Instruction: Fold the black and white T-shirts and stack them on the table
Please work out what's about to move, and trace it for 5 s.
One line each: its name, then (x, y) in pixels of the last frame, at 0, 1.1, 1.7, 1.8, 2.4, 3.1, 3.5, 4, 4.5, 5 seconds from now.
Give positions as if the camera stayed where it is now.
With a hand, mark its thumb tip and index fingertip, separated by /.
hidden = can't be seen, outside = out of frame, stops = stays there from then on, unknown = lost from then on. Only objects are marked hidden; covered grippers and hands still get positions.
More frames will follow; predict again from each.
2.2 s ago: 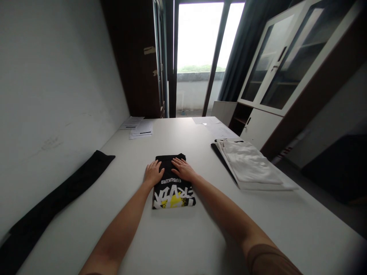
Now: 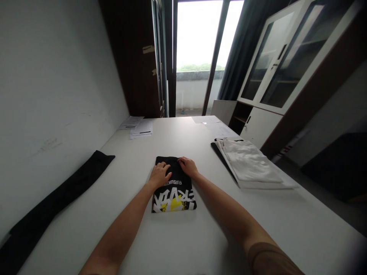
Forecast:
left hand: (171, 172)/(171, 167) (165, 169)/(163, 162) (164, 169)/(162, 162) (164, 168)/(161, 162) (165, 168)/(164, 162) (161, 167)/(160, 162) (164, 167)/(167, 165) (168, 171)/(168, 164) (165, 168)/(166, 163) (168, 171)/(170, 166)

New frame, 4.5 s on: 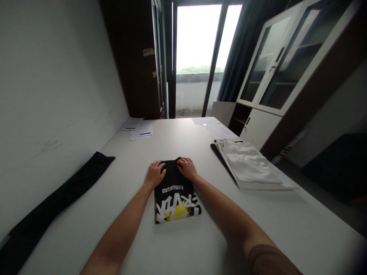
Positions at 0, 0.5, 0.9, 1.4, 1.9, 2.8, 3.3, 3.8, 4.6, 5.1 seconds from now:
black T-shirt with white and yellow print: (175, 190) (175, 190) (175, 190) (175, 190) (175, 190) (175, 190) (176, 190) (176, 187) (177, 183) (176, 183)
left hand: (165, 170)/(166, 164) (168, 172)/(170, 167) (166, 170)/(167, 165) (166, 170)/(167, 166) (166, 171)/(167, 166) (161, 168)/(161, 163) (161, 168)/(162, 164) (163, 167)/(163, 164) (161, 169)/(160, 164) (155, 163)/(157, 163)
right hand: (178, 166)/(176, 165) (178, 165)/(175, 164) (177, 166)/(175, 165) (176, 167)/(174, 165) (177, 166)/(175, 165) (181, 164)/(179, 162) (177, 166)/(176, 163) (183, 163)/(181, 160) (177, 167)/(175, 163) (168, 182)/(165, 175)

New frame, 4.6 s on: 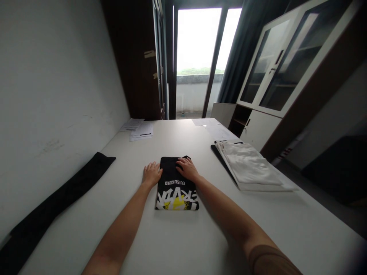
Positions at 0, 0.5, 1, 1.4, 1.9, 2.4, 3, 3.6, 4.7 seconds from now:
left hand: (161, 170)/(160, 164) (155, 164)/(157, 164) (158, 165)/(159, 165) (170, 173)/(171, 170) (188, 195)/(195, 188) (193, 202)/(201, 197) (187, 190)/(191, 181) (187, 188)/(190, 180) (185, 188)/(188, 180)
right hand: (177, 167)/(175, 163) (168, 183)/(165, 175) (171, 173)/(169, 168) (182, 164)/(180, 160) stops

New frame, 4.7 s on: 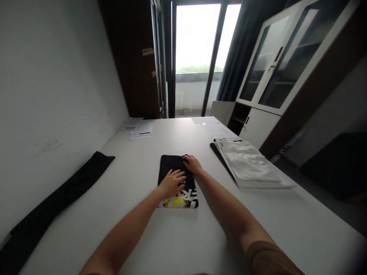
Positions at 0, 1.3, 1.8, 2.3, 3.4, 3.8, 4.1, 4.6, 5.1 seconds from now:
left hand: (185, 186)/(188, 178) (190, 192)/(189, 196) (190, 191)/(189, 196) (188, 186)/(187, 189) (182, 179)/(184, 180) stops

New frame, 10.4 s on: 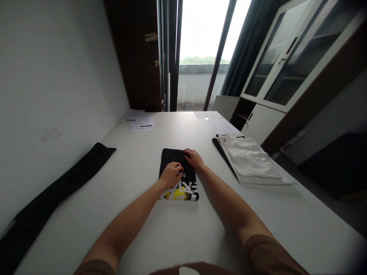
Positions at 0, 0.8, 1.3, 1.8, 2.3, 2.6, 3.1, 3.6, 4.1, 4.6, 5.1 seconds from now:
black T-shirt with white and yellow print: (178, 175) (178, 175) (178, 175) (178, 175) (178, 175) (178, 175) (178, 175) (180, 182) (180, 182) (166, 172) (166, 172)
left hand: (182, 173)/(185, 171) (182, 173)/(185, 172) (182, 173)/(185, 172) (175, 167)/(175, 159) (169, 164)/(167, 157) (168, 163)/(168, 158) (167, 161)/(168, 162) (170, 162)/(171, 161) (164, 161)/(161, 159) (146, 155)/(144, 153) (145, 155)/(146, 151)
right hand: (185, 156)/(183, 153) (185, 156)/(183, 153) (185, 156)/(183, 153) (185, 156)/(184, 151) (182, 156)/(181, 152) (184, 155)/(185, 150) (185, 155)/(185, 150) (182, 158)/(180, 153) (183, 156)/(181, 151) (172, 168)/(168, 161) (172, 165)/(170, 157)

